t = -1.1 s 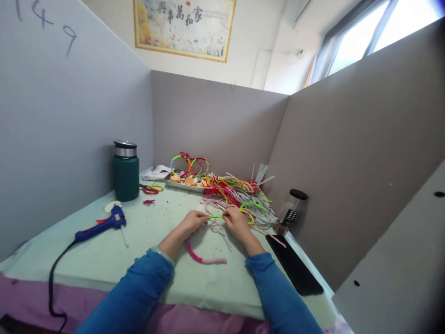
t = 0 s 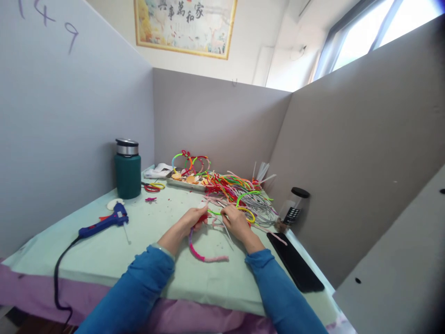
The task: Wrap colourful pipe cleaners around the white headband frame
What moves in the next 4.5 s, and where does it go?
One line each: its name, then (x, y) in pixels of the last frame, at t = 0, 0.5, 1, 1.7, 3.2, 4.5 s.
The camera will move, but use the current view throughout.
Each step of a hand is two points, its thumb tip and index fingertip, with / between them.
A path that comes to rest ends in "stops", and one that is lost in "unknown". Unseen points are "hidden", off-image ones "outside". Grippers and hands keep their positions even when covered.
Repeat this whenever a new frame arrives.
left hand: (211, 206)/(209, 217) (212, 215)/(209, 220) (207, 217)/(207, 221) (202, 212)/(201, 217) (204, 211)/(203, 213) (211, 206)/(209, 211)
right hand: (225, 215)/(221, 217) (218, 218)/(216, 219) (217, 216)/(215, 217) (255, 200)/(255, 199) (244, 196)/(241, 201) (221, 206)/(217, 214)

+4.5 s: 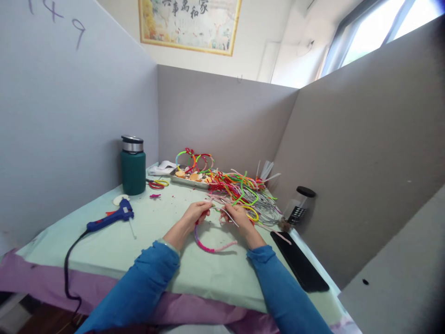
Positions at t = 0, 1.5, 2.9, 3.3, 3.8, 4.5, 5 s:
white headband partly wrapped in pink: (199, 243) (198, 249) (195, 250) (200, 242) (202, 239) (203, 232) (200, 235)
green pipe cleaner: (241, 197) (238, 200) (237, 196) (236, 186) (236, 193) (236, 214) (238, 216)
left hand: (215, 203)/(212, 209) (217, 217)/(217, 214) (222, 220)/(217, 223) (221, 211)/(217, 213) (219, 206)/(218, 204) (212, 201)/(205, 205) (210, 206)/(205, 208)
right hand: (225, 203)/(221, 212) (217, 213)/(218, 217) (225, 204)/(227, 212) (222, 206)/(226, 211) (219, 209)/(222, 214) (216, 213)/(212, 210) (217, 213)/(213, 213)

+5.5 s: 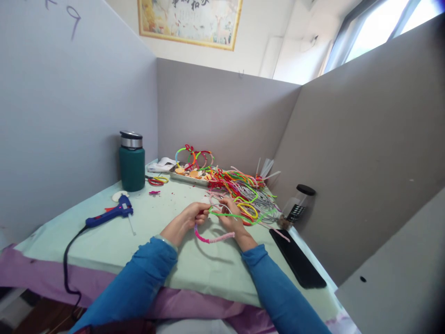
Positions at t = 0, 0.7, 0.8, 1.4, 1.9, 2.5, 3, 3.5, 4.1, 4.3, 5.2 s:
white headband partly wrapped in pink: (199, 237) (200, 243) (201, 245) (199, 241) (196, 250) (197, 249) (202, 238) (202, 236) (201, 232) (201, 232) (201, 238)
green pipe cleaner: (240, 217) (243, 207) (248, 198) (236, 193) (247, 199) (255, 198) (241, 193) (238, 200) (239, 218) (241, 203) (242, 232)
left hand: (211, 207)/(206, 209) (216, 212)/(212, 211) (217, 212)/(213, 212) (217, 210)/(209, 211) (219, 218)/(213, 218) (223, 216)/(216, 219) (218, 205)/(211, 208) (216, 203)/(209, 206) (208, 203)/(202, 205) (209, 204)/(204, 206) (215, 209)/(212, 210)
right hand: (216, 210)/(217, 203) (216, 207)/(217, 207) (216, 207)/(217, 207) (213, 217)/(213, 213) (218, 206)/(218, 209) (220, 204)/(222, 211) (218, 207)/(221, 213) (218, 208)/(219, 214) (217, 209)/(212, 207) (216, 210)/(210, 208) (217, 205)/(217, 214)

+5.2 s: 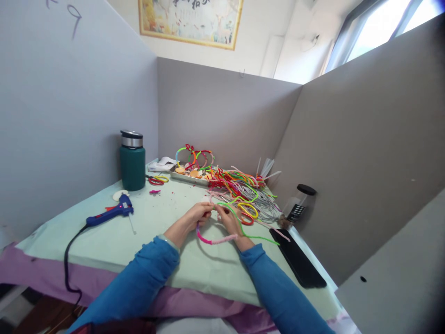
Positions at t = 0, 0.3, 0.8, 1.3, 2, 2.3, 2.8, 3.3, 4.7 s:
white headband partly wrapped in pink: (201, 238) (202, 240) (199, 237) (196, 245) (201, 242) (201, 240) (203, 236) (202, 230) (201, 233)
green pipe cleaner: (243, 232) (243, 217) (237, 213) (233, 195) (235, 199) (236, 198) (233, 203) (232, 197) (236, 207)
left hand: (216, 208)/(213, 210) (220, 209)/(214, 212) (217, 204)/(212, 208) (217, 211)/(216, 213) (217, 207)/(217, 211) (217, 205)/(213, 209) (216, 201)/(212, 202) (210, 196)/(205, 200) (211, 204)/(207, 207)
right hand: (217, 205)/(217, 213) (219, 204)/(218, 211) (217, 207)/(214, 205) (224, 202)/(222, 198) (222, 204)/(220, 207) (223, 204)/(222, 209) (218, 207)/(219, 212) (220, 206)/(220, 204) (214, 211)/(210, 207)

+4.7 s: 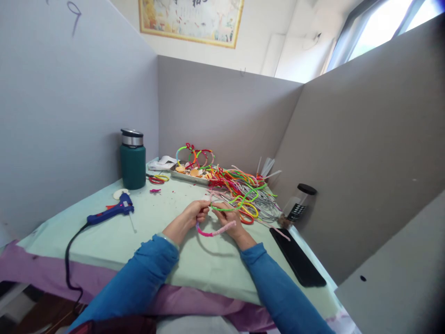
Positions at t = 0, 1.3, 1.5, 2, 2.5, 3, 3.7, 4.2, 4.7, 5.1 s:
white headband partly wrapped in pink: (201, 232) (201, 241) (200, 241) (197, 240) (196, 250) (197, 247) stops
green pipe cleaner: (236, 206) (242, 229) (241, 228) (232, 224) (232, 217) (238, 200) stops
left hand: (211, 203)/(207, 206) (223, 211)/(219, 212) (221, 207)/(216, 212) (219, 208)/(216, 213) (223, 214)/(218, 218) (222, 211)/(218, 215) (219, 206)/(214, 213) (220, 210)/(214, 212) stops
right hand: (214, 210)/(210, 206) (219, 204)/(215, 205) (219, 204)/(214, 207) (222, 203)/(219, 199) (224, 200)/(223, 212) (242, 193)/(229, 205) (220, 204)/(223, 210) stops

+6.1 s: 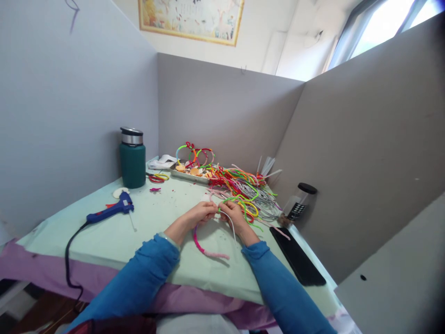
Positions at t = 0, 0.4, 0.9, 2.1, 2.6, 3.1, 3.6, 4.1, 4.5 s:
white headband partly wrapped in pink: (197, 244) (198, 243) (200, 239) (202, 229) (202, 232) (199, 233) (196, 242) (193, 248) (198, 242)
green pipe cleaner: (241, 199) (241, 201) (239, 204) (234, 195) (234, 196) (226, 201) (228, 207) (235, 206) (240, 205)
left hand: (222, 210)/(214, 212) (222, 209)/(216, 211) (222, 207)/(221, 206) (212, 197)/(211, 200) (216, 204)/(217, 199) (215, 197)/(213, 205) (222, 206)/(219, 215) (224, 210)/(223, 220) (219, 203)/(218, 211)
right hand: (219, 204)/(223, 209) (219, 203)/(222, 208) (220, 202)/(221, 206) (223, 204)/(217, 203) (226, 206)/(218, 203) (220, 213)/(215, 206) (221, 204)/(219, 197) (231, 196)/(226, 202) (230, 196)/(224, 204)

